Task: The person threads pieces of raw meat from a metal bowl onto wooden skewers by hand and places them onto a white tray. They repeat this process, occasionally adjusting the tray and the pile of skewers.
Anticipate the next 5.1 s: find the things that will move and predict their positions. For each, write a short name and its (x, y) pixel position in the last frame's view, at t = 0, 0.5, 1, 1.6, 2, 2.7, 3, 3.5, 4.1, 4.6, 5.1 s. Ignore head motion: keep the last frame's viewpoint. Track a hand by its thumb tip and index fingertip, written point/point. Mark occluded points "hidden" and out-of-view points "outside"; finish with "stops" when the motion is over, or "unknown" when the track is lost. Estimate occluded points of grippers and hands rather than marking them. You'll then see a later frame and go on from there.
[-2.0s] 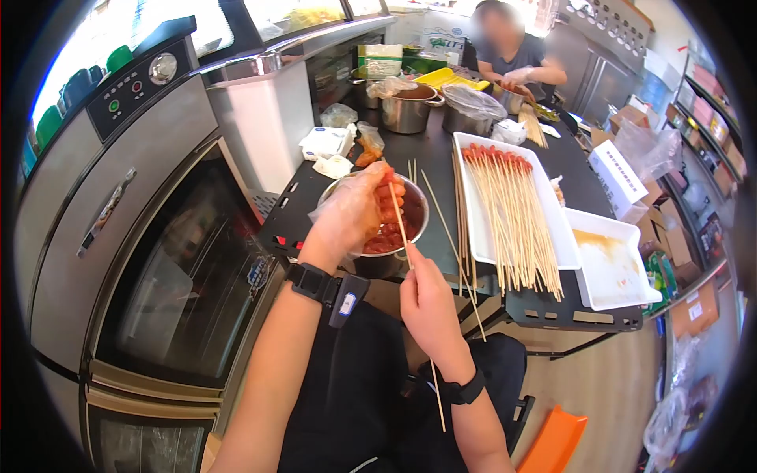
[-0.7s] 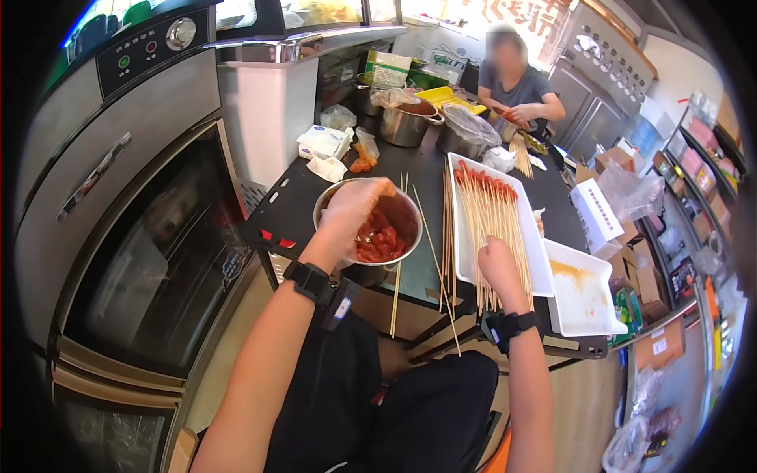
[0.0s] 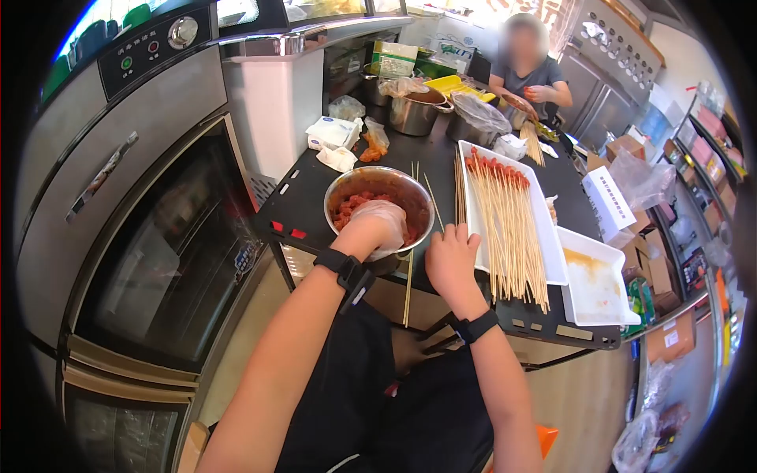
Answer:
wooden skewer: (442, 229) (442, 229) (442, 229) (442, 229) (442, 229) (434, 221) (451, 235) (463, 290) (422, 312) (422, 321) (408, 321)
piece of raw meat: hidden hidden hidden hidden hidden hidden (395, 209) (388, 194) (377, 179) stops
left hand: (394, 238)/(392, 234) (390, 237)/(389, 234) (388, 236)/(385, 234) (386, 172)/(391, 191) (386, 205)/(379, 208) (382, 232)/(378, 227) (399, 205)/(400, 203) (391, 184)/(394, 185) (378, 165)/(396, 174) (380, 166)/(394, 173) (383, 170)/(389, 176)
right hand: (441, 248)/(442, 242) (490, 245)/(492, 239) (497, 241)/(498, 240) (424, 245)/(427, 243) (421, 239)/(426, 234) (437, 242)/(444, 236) (448, 226)/(456, 213) (465, 254)/(449, 234) (412, 286)/(400, 264) (406, 281)/(395, 261) (401, 288)/(397, 266)

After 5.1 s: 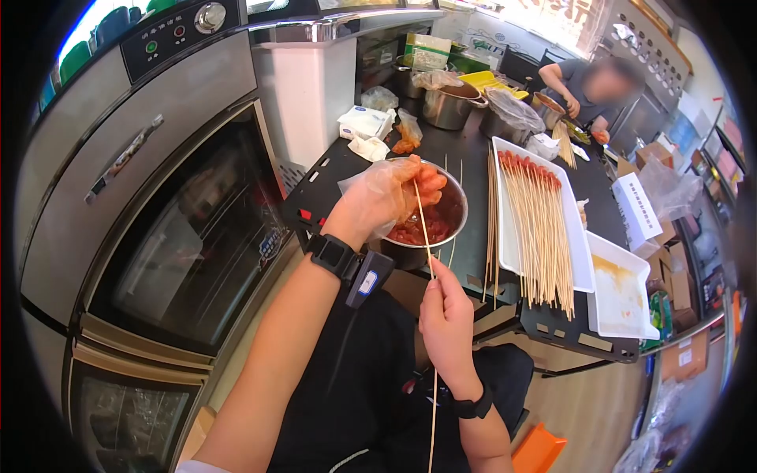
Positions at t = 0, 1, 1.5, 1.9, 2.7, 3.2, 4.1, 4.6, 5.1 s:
wooden skewer: (435, 319) (429, 317) (431, 318) (435, 320) (423, 309) (420, 303) (434, 292) (548, 266) (544, 239)
piece of raw meat: (413, 173) (409, 171) (416, 171) (416, 176) (414, 172) (416, 166) (415, 166) (539, 173) (532, 166)
left hand: (418, 161)/(424, 168) (416, 158)/(423, 164) (418, 161)/(425, 168) (423, 162)/(431, 172) (420, 157)/(431, 171) (421, 164)/(425, 179) (418, 148)/(428, 170) (427, 146)/(436, 163) (432, 158)/(436, 165)
right hand: (430, 285)/(428, 261) (425, 288)/(427, 261) (430, 290)/(435, 260) (431, 293)/(436, 263) (418, 286)/(429, 249) (420, 278)/(425, 246) (435, 299)/(443, 273) (544, 268)/(544, 257) (541, 230)/(542, 231)

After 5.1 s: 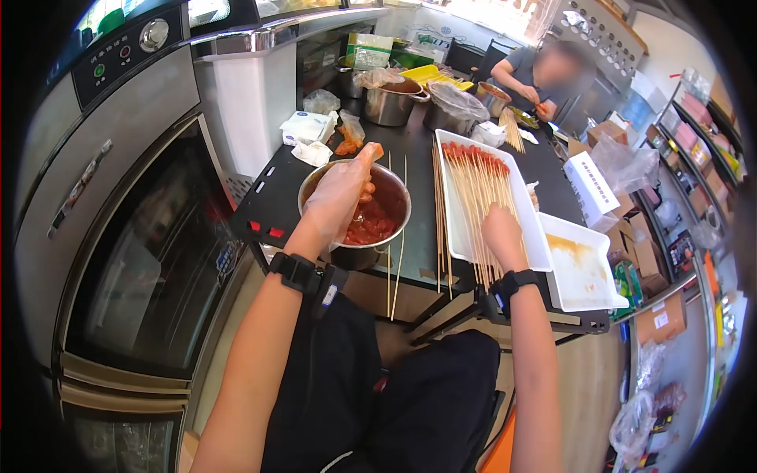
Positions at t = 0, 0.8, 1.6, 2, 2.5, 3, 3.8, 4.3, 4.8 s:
wooden skewer: (403, 236) (408, 242) (453, 258) (440, 252) (395, 265) (387, 296) (389, 315) (387, 318) (391, 308)
piece of raw meat: hidden hidden hidden (366, 190) (362, 184) (363, 168) (355, 173) (353, 172) (359, 171)
left hand: (371, 157)/(377, 164) (372, 232)/(366, 231) (376, 228)/(368, 229) (367, 169)/(376, 177) (358, 181)/(365, 177) (355, 154)/(368, 156) (348, 148)/(359, 153) (345, 151)/(357, 154) (356, 158)/(364, 158)
right hand: (491, 217)/(492, 218) (401, 237)/(407, 231) (452, 262)/(442, 243) (432, 275)/(427, 262) (399, 291)/(392, 291) (386, 302)/(381, 306) (385, 309)/(385, 313) (386, 317)/(385, 320) (388, 298)/(389, 302)

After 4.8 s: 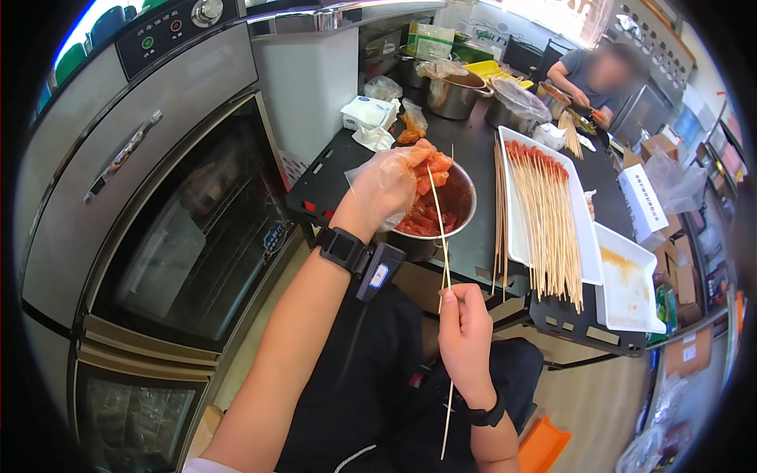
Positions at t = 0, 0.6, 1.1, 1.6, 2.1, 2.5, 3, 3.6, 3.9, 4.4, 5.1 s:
wooden skewer: (451, 305) (449, 306) (473, 308) (466, 300) (452, 287) (443, 283) (436, 279) (435, 274) (451, 261) stops
piece of raw meat: (427, 160) (432, 160) (436, 160) (436, 158) (429, 151) (426, 145) (417, 146) (418, 146) (437, 146) (443, 146) (448, 146)
left hand: (425, 146)/(432, 148) (429, 145)/(437, 150) (442, 157)/(449, 154) (435, 144)/(448, 154) (428, 138)/(439, 157) (427, 136)/(443, 152) (411, 127)/(424, 136) (418, 133)/(432, 149) (436, 141)/(451, 150) (429, 134)/(451, 144) (441, 141)/(459, 158)
right hand: (447, 295)/(447, 299) (449, 291)/(450, 294) (466, 290)/(465, 295) (462, 286)/(464, 290) (448, 277)/(450, 281) (439, 271)/(442, 276) (432, 270)/(434, 273) (432, 264)/(434, 265) (448, 252)/(449, 253) (450, 258)/(452, 255) (452, 251)/(452, 250)

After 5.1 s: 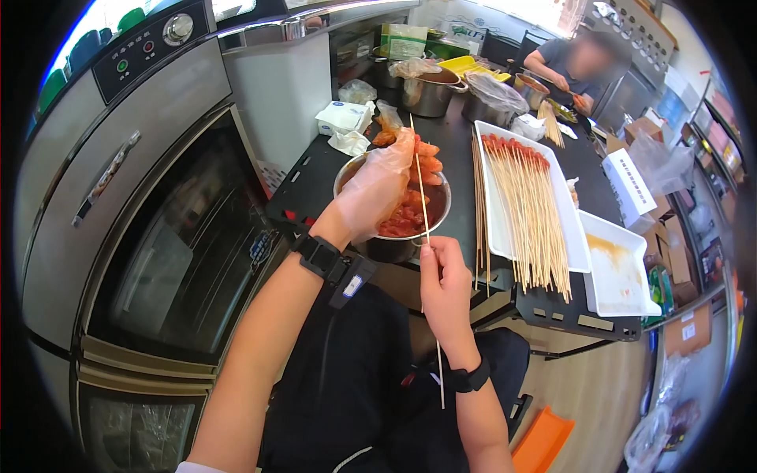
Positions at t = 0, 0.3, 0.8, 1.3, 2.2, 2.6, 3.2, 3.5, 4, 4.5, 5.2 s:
wooden skewer: (429, 258) (477, 289) (523, 203) hidden hidden hidden hidden hidden hidden hidden hidden
wooden skewer: (426, 238) (426, 238) (426, 238) (426, 238) (426, 238) (427, 240) (471, 235) (477, 223) (411, 251) (416, 277) (434, 311)
piece of raw meat: (416, 145) (450, 177) (509, 143) hidden hidden hidden hidden hidden hidden hidden hidden
piece of raw meat: hidden hidden hidden hidden hidden hidden (407, 188) (396, 170) (383, 148) (400, 164) (407, 168)
left hand: (409, 141)/(429, 156) (387, 132)/(402, 146) (396, 123)/(403, 151) (381, 117)/(395, 146) (388, 155)/(390, 148) (405, 221)/(396, 213) (415, 180)/(421, 189) (389, 142)/(411, 157) (392, 133)/(400, 140) (415, 158)/(415, 162) (404, 161)/(415, 159)
right hand: (427, 250)/(427, 249) (471, 273)/(469, 264) (519, 184)/(526, 177) (356, 214)/(388, 214) (467, 207)/(470, 214) (427, 248)/(439, 245) (466, 258)/(468, 243) (464, 277)/(454, 256) (418, 304)/(406, 305) (415, 290)/(403, 285) (432, 267)/(417, 268)

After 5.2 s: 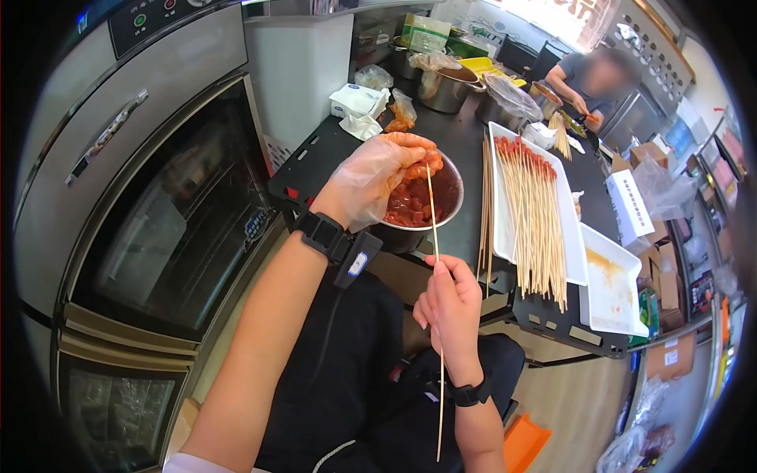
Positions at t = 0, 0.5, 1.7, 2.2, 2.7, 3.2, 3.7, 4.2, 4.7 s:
wooden skewer: (440, 307) (442, 310) (444, 321) (431, 304) (420, 302) (425, 281) (530, 220) hidden hidden
piece of raw meat: (426, 158) (427, 157) (415, 169) (421, 158) (425, 159) (415, 149) (526, 150) hidden hidden
left hand: (424, 150)/(434, 150) (425, 151)/(434, 152) (431, 167)/(436, 164) (428, 147)/(439, 150) (410, 153)/(431, 155) (424, 136)/(439, 149) (423, 201)/(414, 199) (416, 213)/(410, 207) (424, 205)/(417, 203)
right hand: (442, 262)/(425, 261) (444, 268)/(428, 266) (436, 267)/(425, 270) (431, 257)/(427, 256) (426, 244)/(423, 246) (429, 285)/(428, 280) (533, 219)/(532, 215) (493, 226)/(493, 222) (465, 223)/(477, 212)

